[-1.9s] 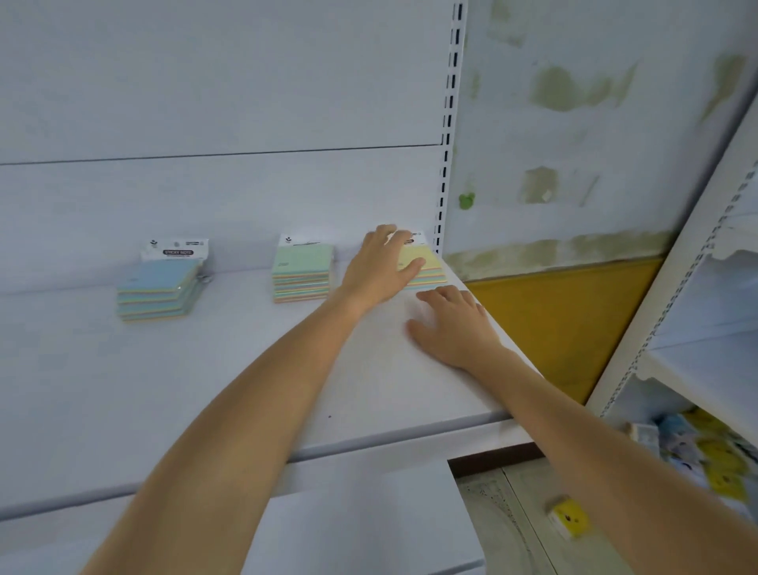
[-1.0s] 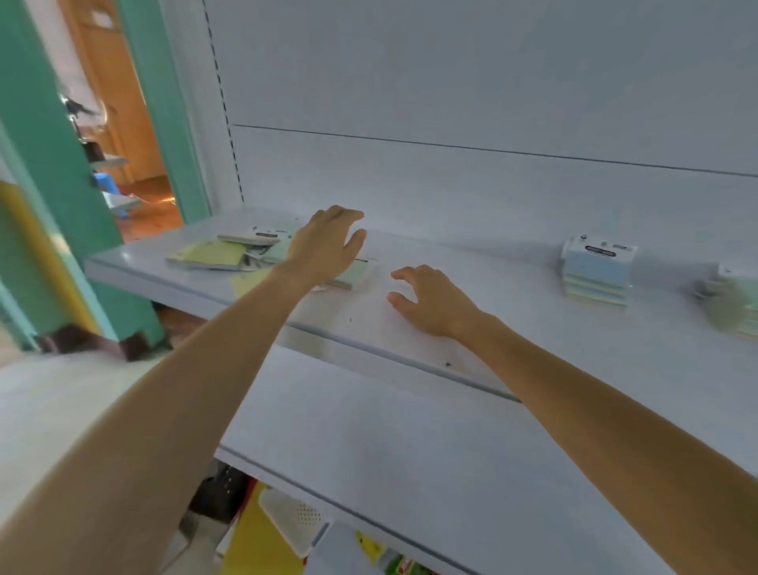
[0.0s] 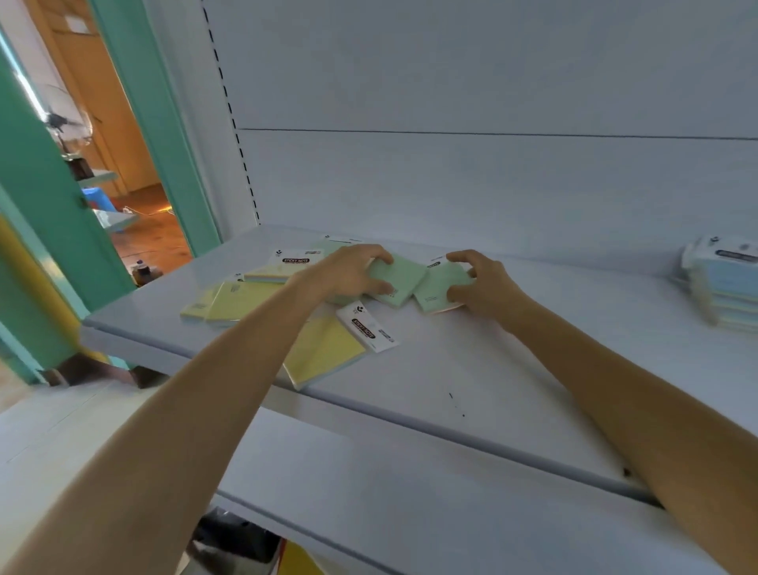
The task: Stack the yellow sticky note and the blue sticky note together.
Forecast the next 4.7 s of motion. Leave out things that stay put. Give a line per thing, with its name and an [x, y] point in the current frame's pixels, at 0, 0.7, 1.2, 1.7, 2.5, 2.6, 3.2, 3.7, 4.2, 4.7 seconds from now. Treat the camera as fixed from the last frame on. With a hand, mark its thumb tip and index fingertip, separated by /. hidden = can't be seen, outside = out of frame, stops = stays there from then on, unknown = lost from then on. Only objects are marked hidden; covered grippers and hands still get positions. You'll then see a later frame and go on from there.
green sticky note pack: [400, 279] [410, 276] [415, 243] [662, 261] outside outside outside hidden hidden hidden
green sticky note pack: [441, 286] [466, 281] [487, 274] outside outside outside outside outside outside outside
left hand: [394, 287]/[391, 258] [393, 279]/[383, 251] [393, 252]/[401, 222] [599, 264]/[616, 223] outside outside outside outside outside outside
right hand: [449, 292]/[445, 257] [473, 290]/[471, 254] [519, 286]/[496, 255] outside outside outside outside outside outside outside

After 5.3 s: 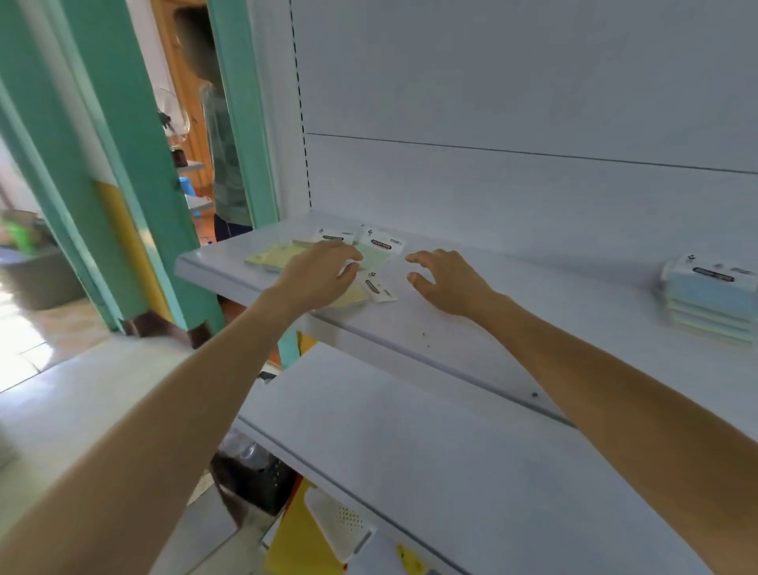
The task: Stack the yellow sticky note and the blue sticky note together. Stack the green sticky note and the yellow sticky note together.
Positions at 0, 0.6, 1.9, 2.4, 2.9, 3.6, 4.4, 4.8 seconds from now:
yellow sticky note pack: [322, 239] [319, 241] [526, 236] outside outside outside outside outside
green sticky note pack: [375, 250] [360, 254] [639, 331] outside outside outside outside outside
left hand: [353, 262]/[356, 256] [324, 238]/[317, 228] [498, 229]/[532, 203] outside outside outside outside outside
right hand: [409, 275]/[408, 258] [362, 254]/[386, 240] [665, 374]/[665, 325] outside outside outside outside outside

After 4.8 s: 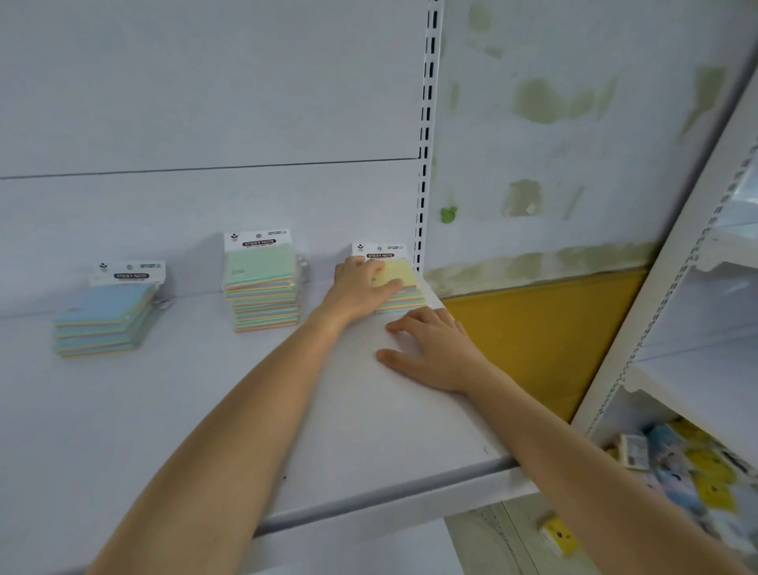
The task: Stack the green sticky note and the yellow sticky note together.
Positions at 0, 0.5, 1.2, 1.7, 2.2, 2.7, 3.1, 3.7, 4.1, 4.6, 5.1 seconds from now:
yellow sticky note pack: outside outside outside outside outside outside outside outside outside [76, 284] [98, 241]
green sticky note pack: outside outside outside outside outside outside outside outside [37, 420] [231, 270] [250, 251]
left hand: [399, 282]/[382, 264] [313, 255]/[316, 230] outside outside outside outside outside outside outside [87, 279]/[108, 238] [100, 238]/[113, 196]
right hand: [378, 348]/[384, 322] [333, 355]/[330, 312] outside outside outside outside outside outside [76, 452]/[84, 382] [270, 283]/[269, 235] [275, 246]/[280, 238]

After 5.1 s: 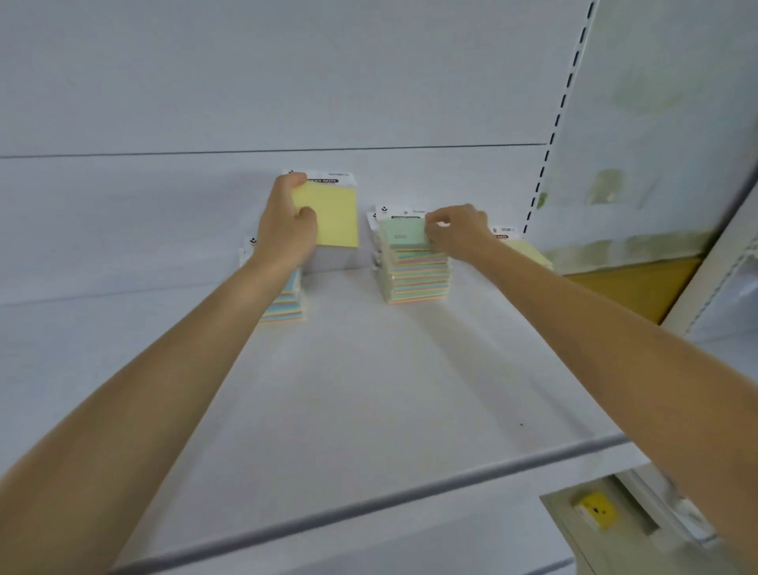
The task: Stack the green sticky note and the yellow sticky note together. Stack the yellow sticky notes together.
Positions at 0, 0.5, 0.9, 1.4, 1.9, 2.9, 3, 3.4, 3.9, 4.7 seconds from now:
yellow sticky note pack: [327, 212] [497, 200] [520, 238] [518, 244] stops
yellow sticky note pack: hidden hidden hidden hidden hidden outside outside outside outside [89, 325]
yellow sticky note pack: hidden hidden hidden hidden hidden outside outside outside outside [238, 369]
left hand: [299, 211]/[301, 172] [507, 211]/[482, 171] [520, 256]/[501, 221] [529, 256]/[513, 234] [419, 243]/[416, 213] outside outside outside outside [49, 339]/[71, 285]
right hand: [429, 225]/[422, 218] [522, 303]/[516, 282] [540, 323]/[538, 305] [540, 321]/[537, 302] [440, 341]/[430, 300] outside outside outside outside [268, 387]/[262, 338]

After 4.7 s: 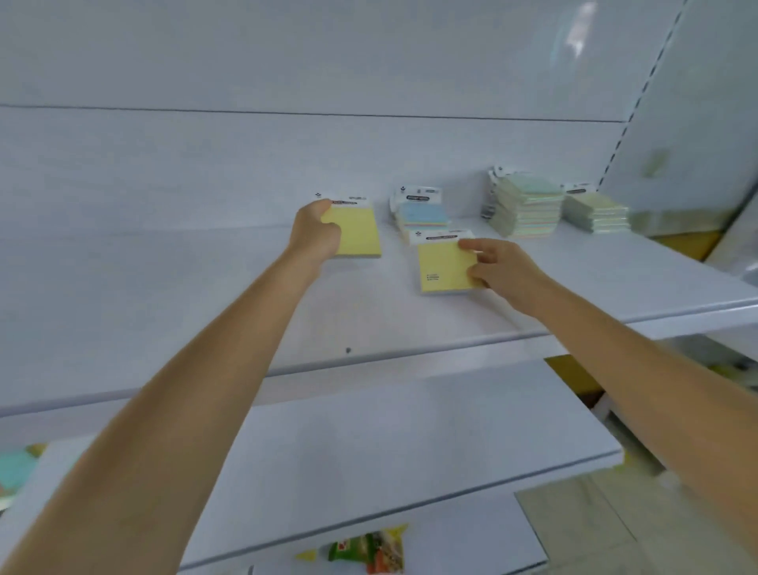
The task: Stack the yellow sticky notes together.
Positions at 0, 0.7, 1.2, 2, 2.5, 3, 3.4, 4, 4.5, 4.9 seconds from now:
yellow sticky note pack: [352, 228] [590, 194] [602, 224] [607, 187] [607, 189] stops
yellow sticky note pack: [448, 262] [647, 264] [656, 185] [626, 191] hidden hidden hidden hidden hidden hidden
left hand: [331, 234]/[328, 203] [575, 198]/[572, 170] [595, 222]/[589, 199] [609, 191]/[602, 165] [622, 191]/[599, 196] [630, 183]/[611, 163] [536, 154]/[529, 132] [428, 229]/[407, 205] [428, 242]/[409, 214] [421, 238]/[408, 218]
right hand: [471, 273]/[456, 245] [677, 270]/[656, 242] [677, 191]/[663, 173] [638, 212]/[635, 195] [636, 247]/[624, 242] [640, 245]/[627, 226] [599, 237]/[577, 226] [441, 245]/[443, 208] [447, 237]/[444, 209] [455, 227]/[447, 211]

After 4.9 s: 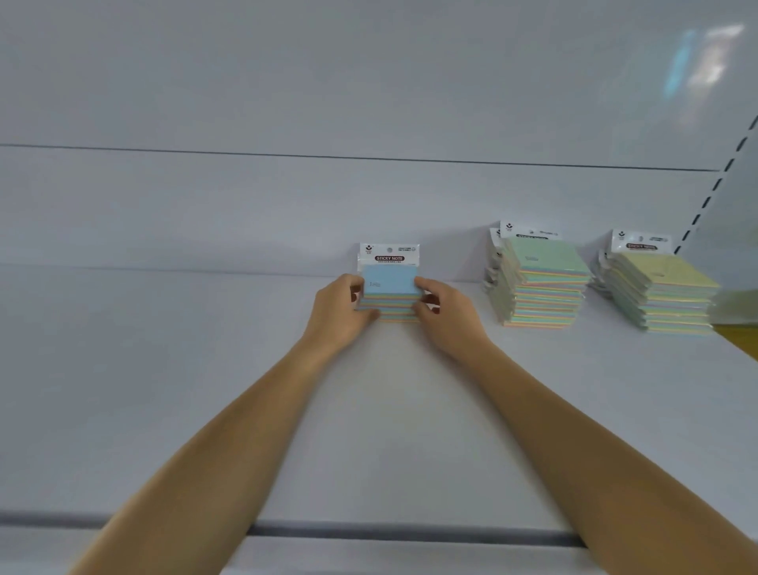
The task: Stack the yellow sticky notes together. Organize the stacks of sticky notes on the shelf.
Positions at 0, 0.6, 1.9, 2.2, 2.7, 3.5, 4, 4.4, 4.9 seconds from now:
left hand: [373, 310]/[364, 282] [370, 313]/[363, 281] [366, 310]/[360, 286] [367, 301]/[353, 269] [542, 303]/[502, 270] [536, 275]/[514, 260] [537, 274]/[517, 245] [522, 299]/[511, 273] [530, 287]/[515, 269]
right hand: [419, 302]/[418, 277] [415, 314]/[415, 279] [422, 316]/[413, 307] [427, 296]/[434, 280] [581, 279]/[598, 246] [581, 281]/[579, 253] [576, 291]/[596, 246] [576, 298]/[564, 279] [587, 293]/[575, 273]

